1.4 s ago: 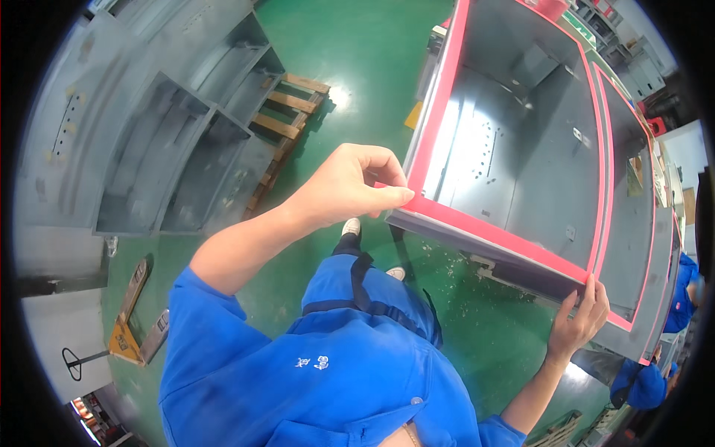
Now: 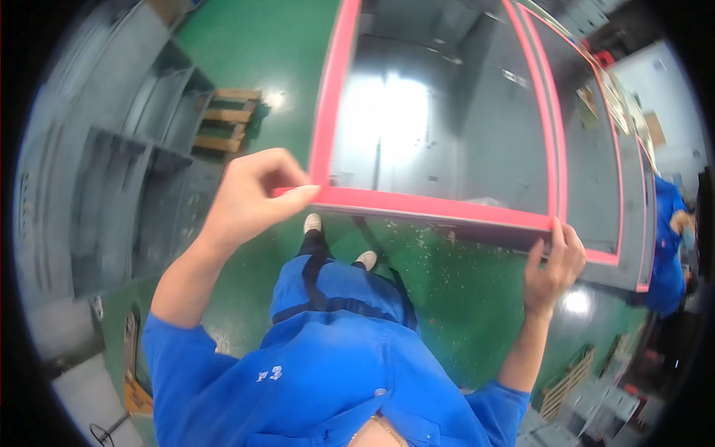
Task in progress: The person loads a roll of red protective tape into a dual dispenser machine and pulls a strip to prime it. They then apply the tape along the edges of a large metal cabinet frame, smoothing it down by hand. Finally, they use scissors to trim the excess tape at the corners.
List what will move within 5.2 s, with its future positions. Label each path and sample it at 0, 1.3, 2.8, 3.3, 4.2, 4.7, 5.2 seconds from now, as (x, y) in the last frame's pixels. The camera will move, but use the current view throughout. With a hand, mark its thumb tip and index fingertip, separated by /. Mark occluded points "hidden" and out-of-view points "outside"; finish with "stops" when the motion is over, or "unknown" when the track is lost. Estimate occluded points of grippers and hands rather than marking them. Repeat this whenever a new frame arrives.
long red tape strip: (436, 206) (438, 203) (450, 204) stops
left hand: (314, 189)/(301, 192) (332, 197)/(319, 198) (292, 177)/(289, 177) (292, 178)/(290, 174) (288, 178)/(294, 171) stops
right hand: (546, 244)/(560, 221) (474, 274)/(507, 262) (549, 226)/(549, 221) stops

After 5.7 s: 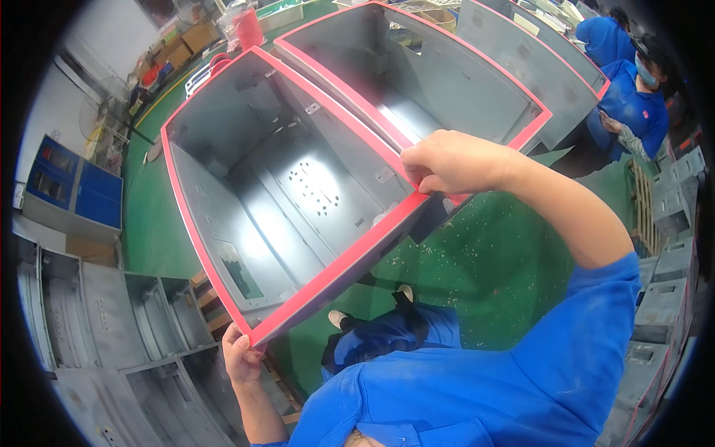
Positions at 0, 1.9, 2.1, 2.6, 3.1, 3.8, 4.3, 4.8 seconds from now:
long red tape strip: (338, 266) (314, 293) (277, 304) (295, 293) (279, 287) (278, 246) stops
left hand: (244, 336)/(248, 327) (276, 328)/(277, 332) (270, 332)/(275, 332) (275, 340)/(277, 341) (263, 345)/(275, 342) (158, 339)/(195, 367) (142, 281)/(163, 296) (118, 247)/(138, 271)
right hand: (429, 186)/(424, 176) (398, 266)/(371, 229) (329, 327)/(299, 298) (376, 272)/(360, 244) (365, 291)/(353, 258) unknown

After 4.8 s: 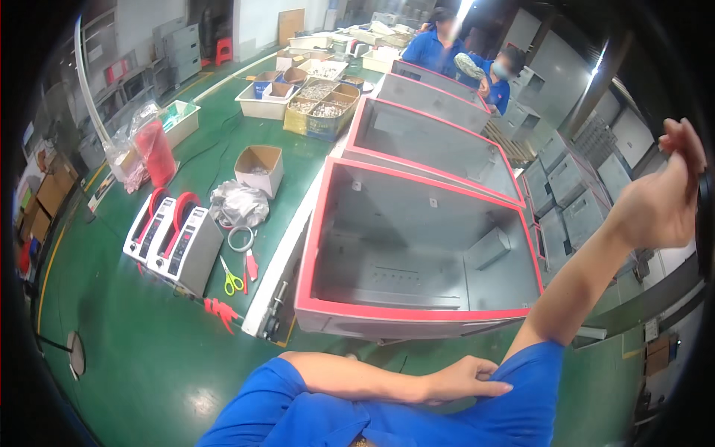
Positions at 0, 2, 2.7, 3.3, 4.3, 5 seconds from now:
green-handled scissors: (230, 279) (230, 279) (228, 281) (231, 315) (252, 325) (248, 331)
left hand: (509, 386)/(510, 381) (237, 284)/(226, 272) (233, 287)/(228, 277) (252, 328)/(257, 305) (262, 306)/(283, 296) (266, 314)/(281, 313)
right hand: (681, 148)/(679, 119) (377, 350)/(365, 338) (331, 355)/(321, 345) (276, 342)/(276, 329) (315, 360)/(256, 348) (315, 363)/(247, 361)

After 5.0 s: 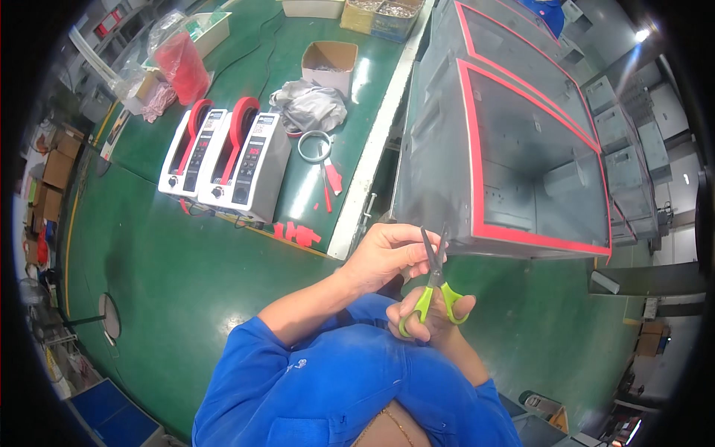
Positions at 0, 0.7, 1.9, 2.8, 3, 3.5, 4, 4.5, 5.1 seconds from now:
green-handled scissors: (436, 279) (442, 292) (556, 370) (513, 315) (485, 302) (460, 298) (457, 309) (453, 310) (469, 324)
left hand: (425, 247)/(438, 243) (432, 266)/(442, 259) (550, 351)/(547, 351) (487, 313)/(488, 313) (456, 298)/(459, 299) (329, 213)/(328, 214) (314, 207)/(306, 212) (312, 205)/(302, 211) (307, 202)/(297, 207)
right hand: (480, 298)/(398, 311) (484, 310)/(406, 323) (551, 360)/(563, 355) (494, 313)/(507, 302) (465, 299)/(479, 286) (437, 291)/(451, 283) (439, 300)/(450, 294) (442, 301)/(451, 296) (456, 318)/(464, 315)

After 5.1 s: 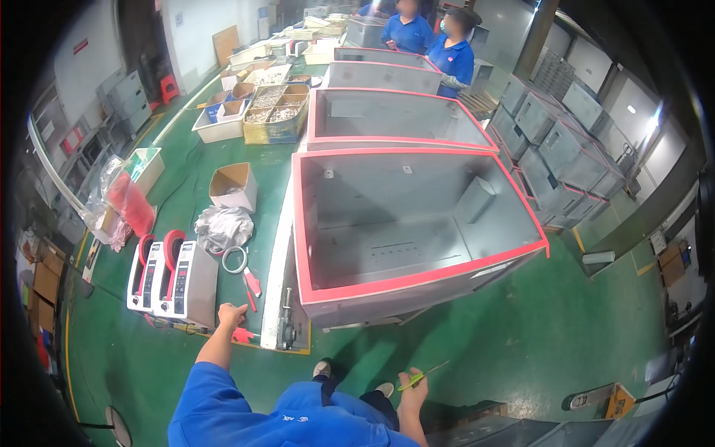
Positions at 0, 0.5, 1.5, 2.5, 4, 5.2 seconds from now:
green-handled scissors: (420, 377) (440, 378) (548, 276) (541, 232) (549, 252) (548, 246)
left hand: (246, 307)/(238, 313) (240, 327)/(239, 332) (536, 272)/(528, 266) (544, 244)/(540, 252) (546, 248)/(542, 255) (545, 250)/(539, 254)
right hand: (402, 375)/(413, 369) (424, 377)/(431, 371) (537, 282)/(537, 273) (541, 250)/(534, 240) (564, 255)/(557, 263) (562, 248)/(555, 256)

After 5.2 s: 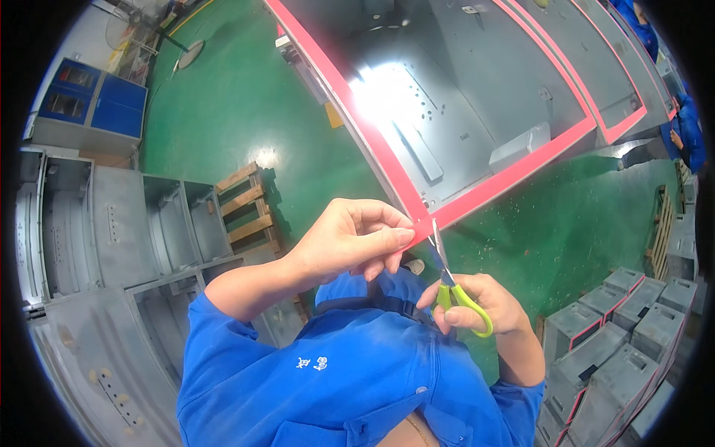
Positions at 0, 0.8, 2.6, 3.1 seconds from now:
green-handled scissors: (447, 279) (445, 283) (365, 300) (420, 292)
small red tape piece: (416, 236) (415, 235) (358, 189) (405, 197)
left hand: (410, 232)/(411, 235) (410, 234)/(411, 236) (353, 195)/(352, 181) (398, 206)/(390, 183)
right hand: (441, 318)/(426, 305) (434, 315)/(430, 305) (385, 281)/(377, 262) (405, 278)/(422, 254)

